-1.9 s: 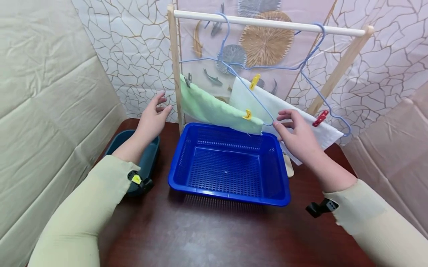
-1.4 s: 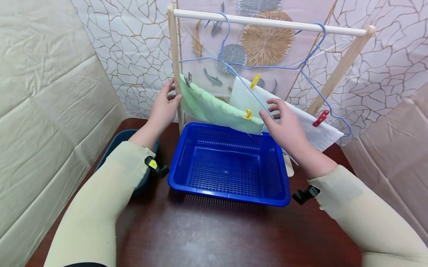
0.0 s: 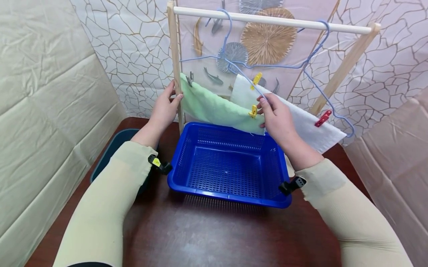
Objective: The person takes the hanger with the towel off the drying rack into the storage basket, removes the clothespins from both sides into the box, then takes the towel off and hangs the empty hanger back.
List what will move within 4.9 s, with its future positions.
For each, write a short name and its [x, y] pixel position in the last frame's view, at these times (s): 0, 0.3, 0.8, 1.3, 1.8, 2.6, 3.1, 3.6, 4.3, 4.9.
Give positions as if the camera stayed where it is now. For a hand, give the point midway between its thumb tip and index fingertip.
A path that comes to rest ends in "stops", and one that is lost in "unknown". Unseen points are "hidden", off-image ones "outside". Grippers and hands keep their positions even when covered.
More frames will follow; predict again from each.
blue wire hanger: [224, 59] [231, 56] [245, 45] [260, 39] [266, 48] [268, 71] [261, 88] [253, 100] [249, 105] [248, 109]
light green towel: [220, 110] [223, 109] [231, 105] [237, 102] [241, 113] [245, 134] [244, 146] [243, 155] [242, 160] [240, 161]
gray clothespin: [190, 79] [194, 76] [203, 66] [208, 62] [208, 72] [210, 94] [207, 110] [201, 124] [198, 129] [194, 132]
yellow clothespin: [253, 111] [259, 110] [272, 105] [282, 105] [290, 113] [297, 133] [296, 143] [292, 151] stops
left hand: [184, 86] [184, 86] [185, 86] [184, 90] [184, 95] [185, 109] [191, 118] [202, 125] [205, 128] [202, 132]
right hand: [263, 100] [270, 99] [284, 94] [296, 93] [305, 100] [312, 121] [309, 132] [305, 141] [303, 143] [302, 143]

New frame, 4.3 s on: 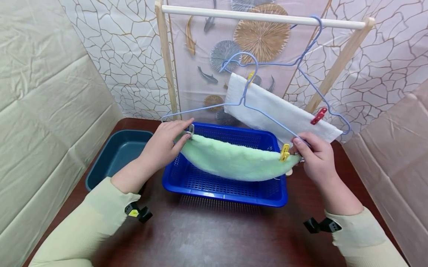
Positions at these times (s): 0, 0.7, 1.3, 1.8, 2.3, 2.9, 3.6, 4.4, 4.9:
gray clothespin: [191, 130] [189, 132] [188, 135] [187, 135] [182, 131] [168, 132] [149, 134] [136, 133] [135, 139]
left hand: [198, 128] [195, 132] [193, 134] [191, 131] [182, 126] [169, 128] [155, 130] [146, 130] [144, 138]

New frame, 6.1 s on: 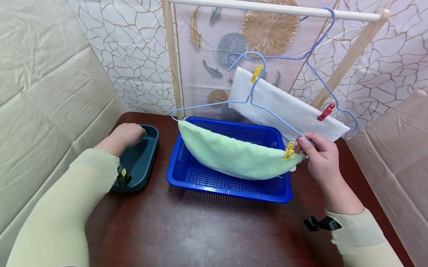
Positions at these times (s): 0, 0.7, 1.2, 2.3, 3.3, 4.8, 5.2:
left hand: [148, 138] [146, 140] [147, 141] [150, 136] [161, 140] [196, 147] [213, 144]

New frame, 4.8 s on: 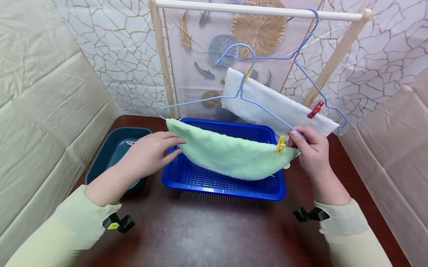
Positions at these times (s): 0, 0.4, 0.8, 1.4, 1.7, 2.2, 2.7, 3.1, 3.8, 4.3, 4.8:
light green towel: [229, 154] [228, 152] [230, 153] [249, 162] [197, 142] [200, 143] [206, 147] [209, 146] [211, 148] stops
left hand: [189, 149] [205, 144] [226, 140] [256, 144] [262, 145] [272, 143] [278, 142] [282, 141] stops

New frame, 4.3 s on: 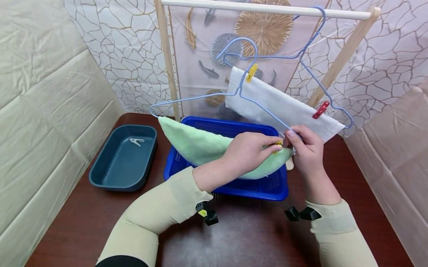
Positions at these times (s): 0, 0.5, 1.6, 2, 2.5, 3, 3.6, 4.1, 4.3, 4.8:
blue wire hanger: [239, 94] [240, 94] [247, 92] stops
light green towel: [214, 148] [215, 148] [211, 144] [248, 162] [238, 157] [234, 154] stops
yellow clothespin: [278, 146] [280, 148] [272, 137] [261, 135] [241, 133] [218, 130] [193, 127] [170, 128] [163, 130] [148, 134]
left hand: [286, 144] [288, 144] [277, 137] [266, 135] [247, 134] [223, 129] [198, 127] [177, 128] [169, 130] [155, 134]

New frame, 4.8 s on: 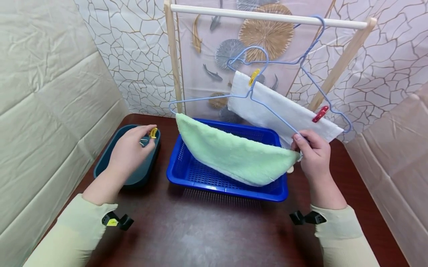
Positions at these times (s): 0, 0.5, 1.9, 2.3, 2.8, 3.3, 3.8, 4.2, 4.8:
yellow clothespin: [154, 133] [144, 136] hidden hidden hidden [138, 153] stops
left hand: [160, 133] [152, 136] [147, 147] [145, 149] [146, 149] [145, 149] [142, 144] [145, 140] [154, 133]

